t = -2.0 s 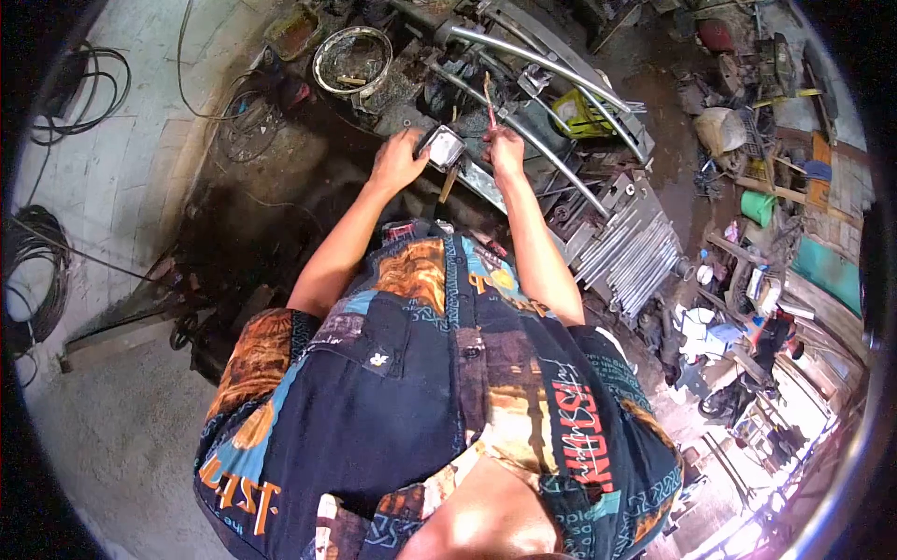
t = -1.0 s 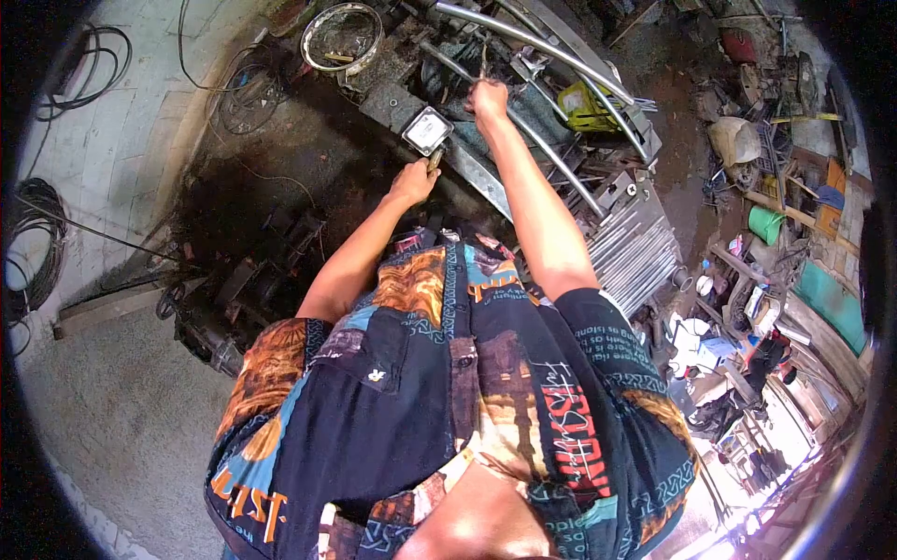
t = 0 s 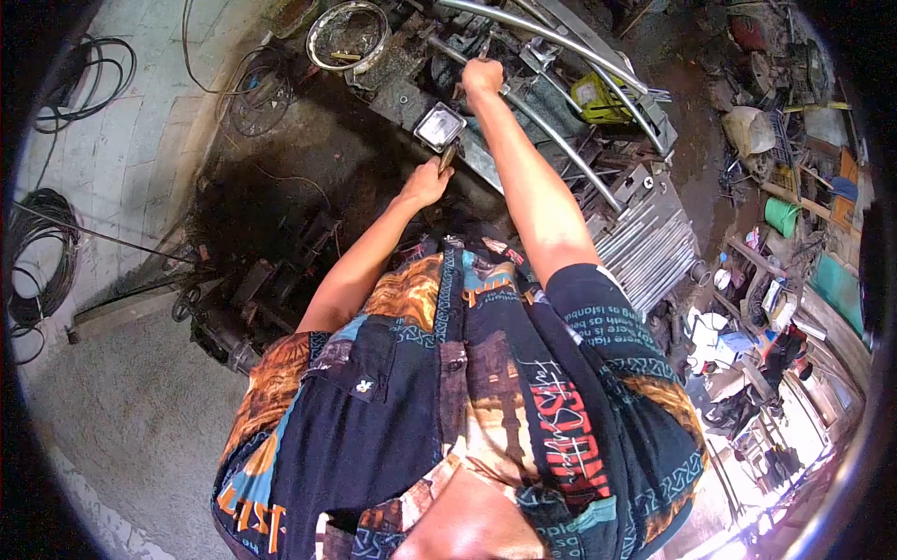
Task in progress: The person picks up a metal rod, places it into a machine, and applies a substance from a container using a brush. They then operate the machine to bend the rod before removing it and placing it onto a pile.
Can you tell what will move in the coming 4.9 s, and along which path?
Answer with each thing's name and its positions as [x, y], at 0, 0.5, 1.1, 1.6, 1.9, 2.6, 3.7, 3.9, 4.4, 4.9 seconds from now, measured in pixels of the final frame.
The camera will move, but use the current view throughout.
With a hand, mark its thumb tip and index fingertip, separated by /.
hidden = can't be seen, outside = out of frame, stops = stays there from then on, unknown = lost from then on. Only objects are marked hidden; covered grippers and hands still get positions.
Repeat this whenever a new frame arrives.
red-handled brush: [486, 52] [485, 66] [488, 77] [508, 68] [501, 67] [494, 67] [494, 72] [498, 61] [504, 68] [502, 52]
wooden switch lever: [447, 158] [446, 161] [452, 165] [454, 167] [454, 169] [457, 170] stops
left hand: [449, 169]/[438, 170] [450, 172]/[440, 170] [456, 176]/[445, 174] [457, 181]/[448, 176] [457, 181]/[449, 175] [460, 182]/[450, 178] stops
right hand: [475, 61]/[473, 68] [476, 78]/[477, 83] [484, 89]/[480, 96] [499, 81]/[492, 84] [492, 82]/[485, 81] [484, 75]/[481, 84] [489, 80]/[486, 92] [492, 70]/[490, 81] [502, 85]/[506, 87] [500, 70]/[500, 69]

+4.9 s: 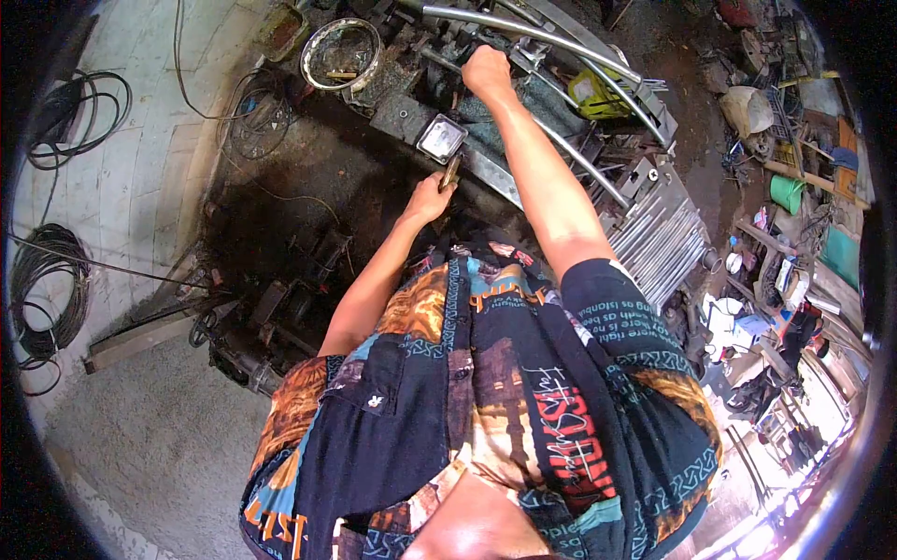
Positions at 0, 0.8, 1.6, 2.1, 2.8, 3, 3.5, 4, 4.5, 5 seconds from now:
red-handled brush: [476, 46] [488, 52] [486, 52] [481, 59] [481, 81] [481, 83] [477, 89] [479, 92] stops
right hand: [476, 65]/[477, 64] [488, 61]/[488, 66] [487, 60]/[485, 68] [482, 69]/[481, 77] [484, 91]/[486, 100] [484, 93]/[486, 102] [481, 104]/[485, 105] [480, 108]/[484, 109] [483, 107]/[486, 109] [489, 113]/[490, 112]

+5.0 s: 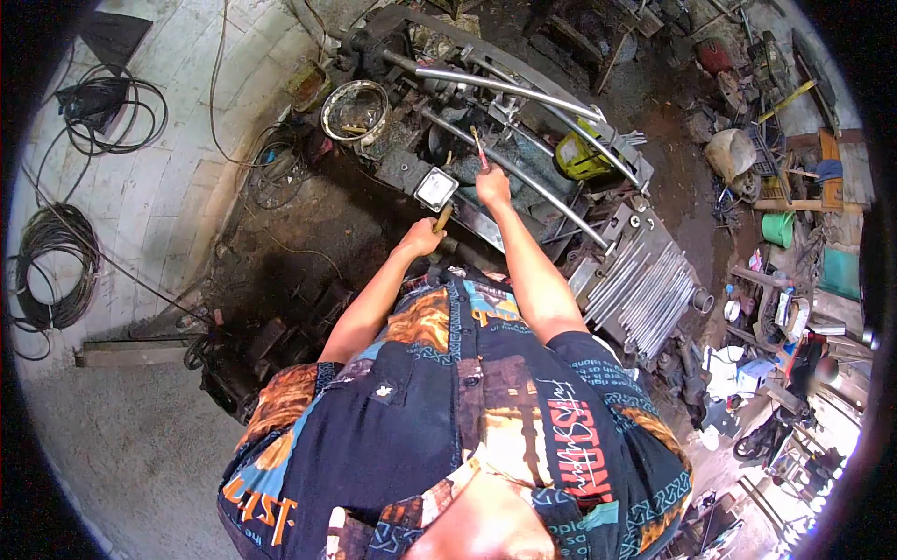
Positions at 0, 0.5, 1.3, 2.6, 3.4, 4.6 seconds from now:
red-handled brush: [481, 153] [482, 153] [482, 152] [463, 142] [397, 131] [382, 117]
right hand: [485, 169]/[486, 170] [487, 169]/[488, 174] [485, 168]/[486, 173] [459, 158]/[453, 161] [402, 135]/[411, 133] [482, 83]/[488, 76]

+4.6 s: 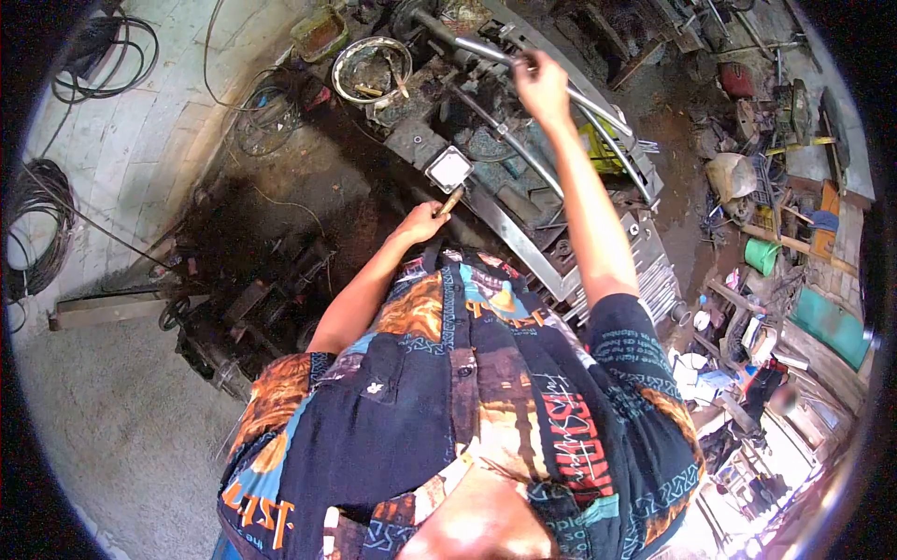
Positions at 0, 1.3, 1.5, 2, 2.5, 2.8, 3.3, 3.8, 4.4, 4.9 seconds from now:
right hand: [516, 63]/[523, 56] [542, 66]/[556, 76] [548, 69]/[555, 72] [550, 69]/[554, 70] [544, 67]/[553, 74] [541, 65]/[553, 76] [532, 62]/[549, 77] [535, 62]/[549, 79] [523, 63]/[541, 77] [531, 59]/[543, 71]

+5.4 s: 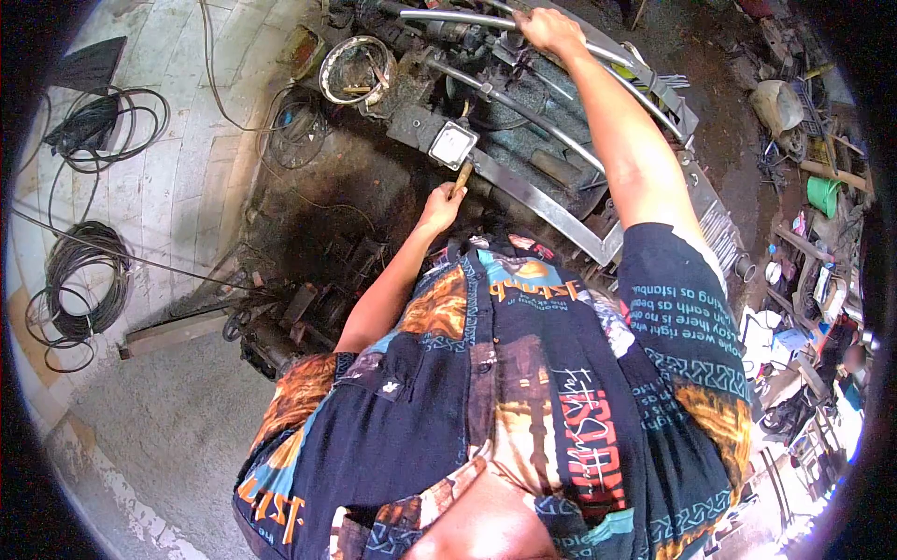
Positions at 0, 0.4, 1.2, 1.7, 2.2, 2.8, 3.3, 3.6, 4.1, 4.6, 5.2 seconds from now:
red-handled brush: [377, 71] [377, 71] [377, 71] [377, 71] [377, 71] [377, 71] [377, 71] [377, 71] [377, 71] [426, 70] [429, 79]
wooden switch lever: [462, 176] [462, 175] [463, 176] [461, 172] [469, 152] [498, 129] [498, 130] [456, 167] stops
left hand: [464, 189]/[459, 191] [462, 189]/[457, 190] [465, 189]/[459, 186] [466, 187]/[460, 182] [490, 159]/[490, 149] [502, 140]/[496, 138] [504, 141]/[494, 139] [466, 137]/[455, 129] [379, 150]/[373, 144] [376, 133]/[372, 126] [391, 113]/[388, 104]
right hand: [514, 14]/[538, 25] [514, 12]/[538, 23] [517, 13]/[538, 24] [509, 12]/[533, 21] [514, 12]/[539, 23] [517, 13]/[543, 23] [517, 13]/[544, 25] [520, 13]/[541, 20] [439, 81]/[440, 73] [457, 91]/[456, 80] [479, 119]/[468, 94]

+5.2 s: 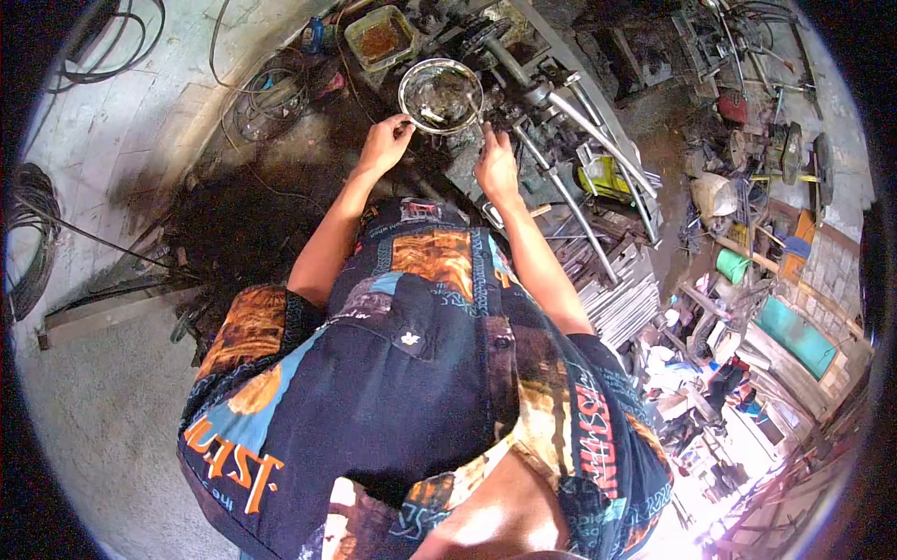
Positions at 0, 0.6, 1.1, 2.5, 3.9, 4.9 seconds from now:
red-handled brush: [479, 119] [468, 125] [472, 138] [483, 149] [507, 168] [550, 189]
left hand: [413, 126]/[409, 117] [410, 133]/[405, 123] [410, 139]/[405, 129] [423, 148]/[419, 138] [434, 152]/[429, 143] [471, 165]/[471, 154]
right hand: [488, 158]/[484, 134] [472, 150]/[473, 127] [478, 164]/[479, 163] [488, 171]/[488, 148] [509, 182]/[501, 178] [538, 195]/[528, 194]

